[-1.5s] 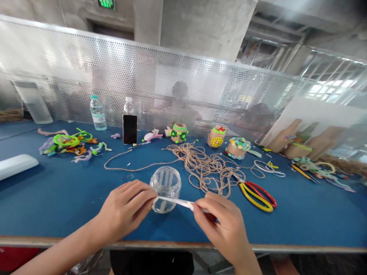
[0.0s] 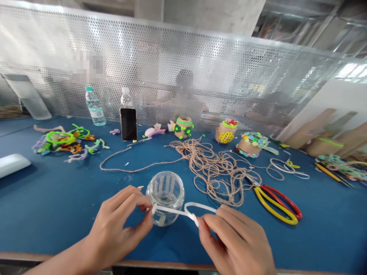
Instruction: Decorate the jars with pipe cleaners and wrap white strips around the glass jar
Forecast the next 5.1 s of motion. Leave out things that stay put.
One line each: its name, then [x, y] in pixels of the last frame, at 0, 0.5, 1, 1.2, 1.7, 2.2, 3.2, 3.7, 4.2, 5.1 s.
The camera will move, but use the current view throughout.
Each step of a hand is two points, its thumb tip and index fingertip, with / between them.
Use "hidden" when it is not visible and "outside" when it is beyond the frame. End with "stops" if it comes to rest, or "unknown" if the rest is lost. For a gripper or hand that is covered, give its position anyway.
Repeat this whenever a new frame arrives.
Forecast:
clear glass jar: [165, 198] [165, 198] [165, 199] [166, 199] [166, 201] [165, 202] [166, 203] [164, 207] [165, 207] [158, 201]
thin white tape roll: [202, 209] [203, 210] [202, 214] [200, 216] [201, 217] [199, 216] [199, 200] [200, 207] [209, 194] [220, 220]
left hand: [148, 204]/[150, 210] [148, 206]/[152, 210] [156, 202]/[161, 205] [156, 205]/[160, 208] [163, 207]/[167, 217] [160, 208]/[164, 220] [171, 221]/[157, 221] [157, 217]/[159, 238] [163, 228]/[152, 245] [150, 201]/[153, 215]
right hand: [202, 215]/[207, 238] [203, 217]/[208, 239] [202, 219]/[206, 240] [197, 222]/[200, 239] [202, 224]/[200, 235] [202, 215]/[202, 229] [196, 203]/[199, 218] [202, 208]/[204, 221] [212, 195]/[209, 203] [208, 213]/[210, 224]

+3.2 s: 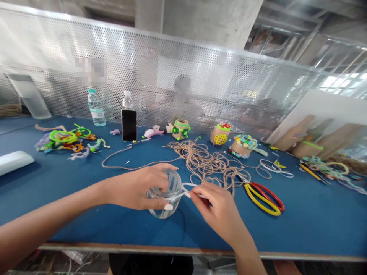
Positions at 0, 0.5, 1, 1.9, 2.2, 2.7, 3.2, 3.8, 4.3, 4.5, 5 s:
clear glass jar: [165, 195] [165, 198] [167, 197] [160, 194] [157, 196] [156, 197] [161, 198] [154, 194] stops
thin white tape roll: [194, 189] [195, 194] [203, 184] [211, 204] [200, 191] [188, 176] [183, 176] [197, 194] [188, 183] [186, 180] [179, 180]
left hand: [171, 203]/[159, 203] [159, 200]/[162, 215] [165, 206]/[157, 219] [154, 187]/[156, 199] [146, 189]/[150, 201] [147, 188]/[149, 200] [169, 192]/[162, 196] [149, 202]/[154, 206] [152, 196]/[147, 202] [154, 197]/[145, 202] [162, 199]/[158, 193]
right hand: [192, 191]/[194, 204] [197, 195]/[198, 206] [205, 184]/[203, 192] [202, 199]/[203, 208] [200, 192]/[198, 199] [186, 175]/[186, 182] [180, 177]/[180, 182] [197, 194]/[197, 205] [187, 182]/[185, 189] [185, 178]/[182, 185] [176, 177]/[175, 184]

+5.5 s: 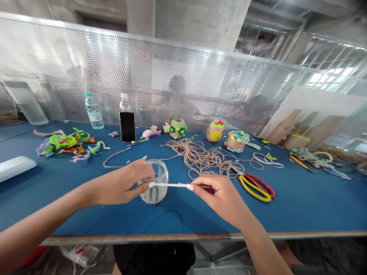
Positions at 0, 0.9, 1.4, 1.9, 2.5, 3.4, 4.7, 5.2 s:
clear glass jar: [154, 182] [155, 184] [156, 186] [156, 189] [157, 192] [161, 186] [157, 189] [157, 187]
thin white tape roll: [194, 186] [192, 174] [187, 175] [188, 185] [189, 188] [183, 194] [196, 196] [189, 199]
left hand: [150, 182]/[150, 187] [156, 183]/[151, 189] [150, 182]/[161, 189] [164, 186]/[156, 192] [155, 190]/[157, 196] [165, 182]/[162, 187] [154, 182]/[170, 175] [155, 201]/[162, 192]
right hand: [192, 186]/[191, 195] [191, 174]/[190, 183] [184, 175]/[184, 182] [184, 185]/[184, 193] [183, 187]/[185, 196] [177, 190]/[178, 197] [201, 201]/[197, 210] [193, 207]/[186, 213]

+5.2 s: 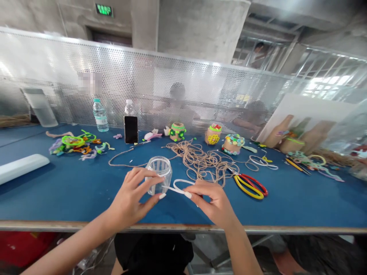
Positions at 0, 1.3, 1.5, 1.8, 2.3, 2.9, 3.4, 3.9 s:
clear glass jar: [158, 175] [159, 168] [160, 166] [162, 161] [161, 159] [161, 163] stops
white tape backing strip: hidden [159, 169] [160, 165] [163, 154] [160, 153] [158, 160] [160, 165] [161, 168]
left hand: [156, 186]/[162, 179] [153, 176]/[161, 160] [157, 176]/[160, 149] [162, 168]/[160, 143] [159, 171]/[160, 146] [158, 178]/[159, 150] [160, 174]/[155, 174] [155, 172]/[154, 175]
right hand: [188, 191]/[182, 196] [167, 176]/[163, 168] [169, 174]/[167, 167] [169, 161]/[169, 157] [166, 163]/[168, 158] [165, 171]/[166, 165] [165, 171]/[165, 168] [166, 166]/[165, 169]

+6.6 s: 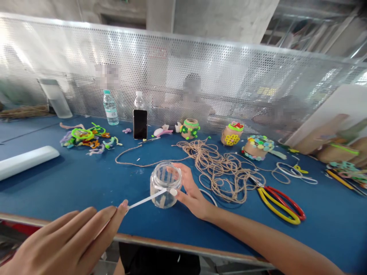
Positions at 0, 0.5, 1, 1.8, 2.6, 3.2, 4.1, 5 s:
clear glass jar: [166, 185] [165, 185] [165, 185] [167, 184] [173, 186] [175, 184] [174, 184] [170, 179]
right hand: [173, 191]/[172, 166] [173, 190]/[171, 165] [172, 191]/[172, 163] [175, 194]/[173, 164] [172, 200]/[180, 154] [180, 192]/[177, 158] [177, 199]/[178, 161] [176, 186]/[170, 164]

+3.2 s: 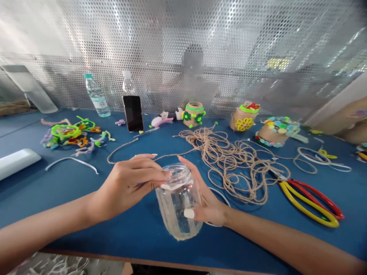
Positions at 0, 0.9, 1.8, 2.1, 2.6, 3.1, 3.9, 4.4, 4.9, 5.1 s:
clear glass jar: [179, 202] [177, 202] [171, 191] [161, 183] [163, 181] [164, 181] stops
left hand: [165, 177]/[170, 183] [172, 193]/[181, 165] [163, 218]/[171, 169] [164, 198]/[164, 168] [167, 197]/[166, 168] [167, 201]/[167, 168] [167, 203]/[166, 169] [168, 203]/[166, 170] [167, 202]/[166, 171] [165, 197]/[165, 170]
right hand: [187, 216]/[180, 158] [184, 226]/[181, 165] [180, 205]/[171, 165] [180, 169]/[173, 146] [171, 175]/[170, 178] [176, 174]/[173, 181] [175, 177]/[172, 179] [190, 169]/[188, 167] [181, 176]/[184, 185] [190, 165]/[191, 179]

